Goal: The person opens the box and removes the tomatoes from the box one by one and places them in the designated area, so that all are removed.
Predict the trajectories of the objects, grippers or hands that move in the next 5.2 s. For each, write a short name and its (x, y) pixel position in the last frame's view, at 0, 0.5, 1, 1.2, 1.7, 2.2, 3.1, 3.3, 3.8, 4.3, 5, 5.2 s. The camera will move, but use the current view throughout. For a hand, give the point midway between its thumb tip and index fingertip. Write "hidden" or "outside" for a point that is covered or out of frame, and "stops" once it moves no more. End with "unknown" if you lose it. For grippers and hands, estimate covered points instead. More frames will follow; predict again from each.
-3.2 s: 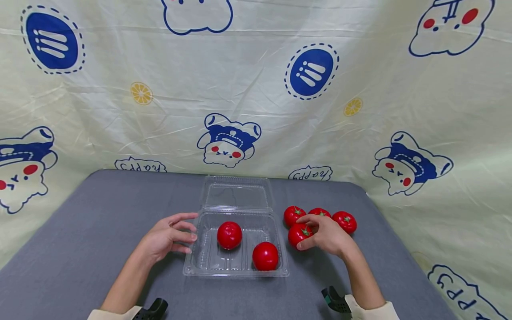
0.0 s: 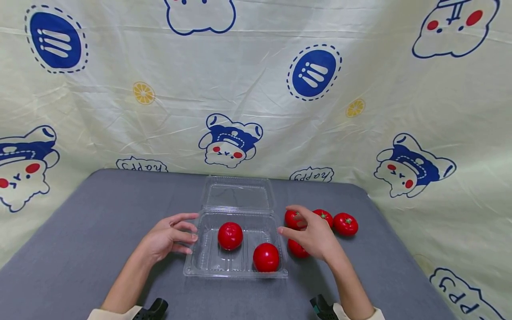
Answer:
red tomato: (230, 236) (230, 236) (230, 236) (230, 236) (230, 236) (230, 236) (230, 235) (230, 235) (232, 233) (235, 229) (249, 219) (255, 216)
right hand: (292, 218) (265, 219) (250, 218) (245, 217) (240, 221) (236, 226) (237, 232) (237, 232) (238, 230) (241, 225) (256, 216) (261, 214)

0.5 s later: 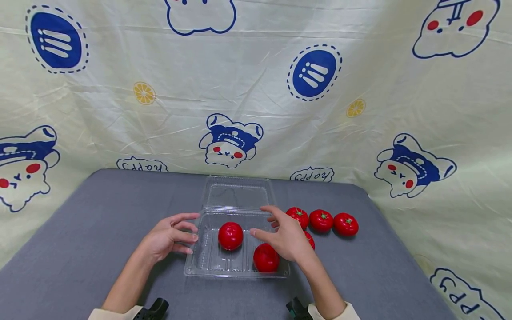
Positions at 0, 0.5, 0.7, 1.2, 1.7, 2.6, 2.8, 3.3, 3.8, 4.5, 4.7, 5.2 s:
red tomato: (230, 236) (230, 236) (230, 236) (230, 236) (230, 236) (230, 235) (231, 235) (232, 233) (235, 229) (250, 219) (255, 216) (259, 215)
right hand: (265, 219) (251, 218) (245, 217) (240, 222) (236, 226) (237, 232) (237, 232) (238, 230) (242, 225) (256, 216) (261, 214) (266, 212)

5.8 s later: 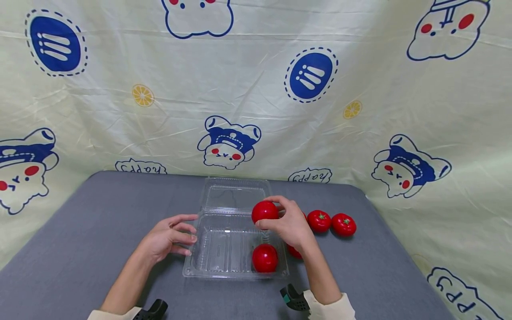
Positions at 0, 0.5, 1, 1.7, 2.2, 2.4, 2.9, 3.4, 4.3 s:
red tomato: (265, 214) (269, 213) (281, 211) (291, 207) (298, 209) (305, 212) (317, 218) (329, 228) (328, 240)
right hand: (271, 211) (275, 210) (290, 207) (298, 199) (303, 203) (309, 204) (320, 211) (330, 222) (328, 237)

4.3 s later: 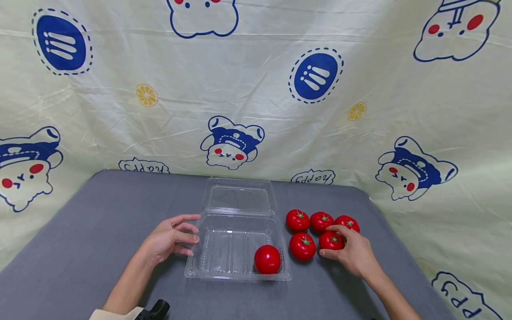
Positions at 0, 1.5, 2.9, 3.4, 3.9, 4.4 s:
right hand: (331, 239) (329, 241) (289, 231) (271, 238) (267, 249) (267, 254)

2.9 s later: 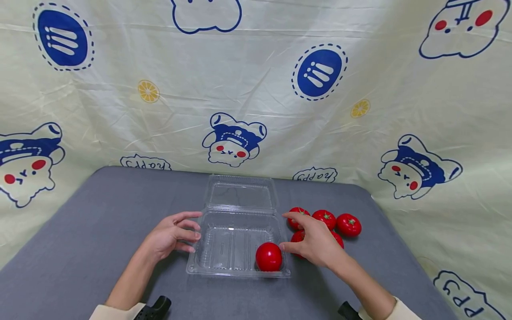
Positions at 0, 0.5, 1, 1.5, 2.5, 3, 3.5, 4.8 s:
red tomato: (269, 257) (269, 257) (269, 257) (268, 257) (267, 256) (266, 247) (268, 238) (281, 231)
right hand: (291, 229) (273, 236) (269, 247) (269, 252) (268, 252) (268, 240) (270, 231) (284, 225)

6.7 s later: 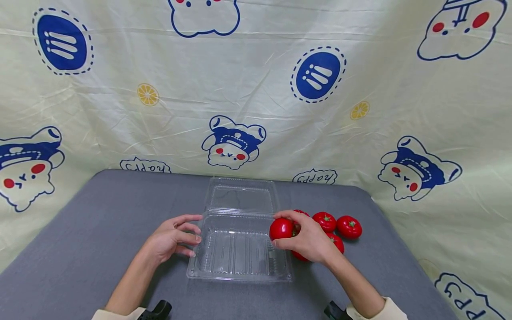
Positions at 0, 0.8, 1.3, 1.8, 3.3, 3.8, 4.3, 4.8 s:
red tomato: (282, 232) (281, 231) (286, 226) (302, 221) (359, 234) (361, 243) (358, 247) (358, 247)
right hand: (283, 229) (286, 228) (290, 222) (307, 214) (361, 228) (362, 238) (360, 241) (358, 241)

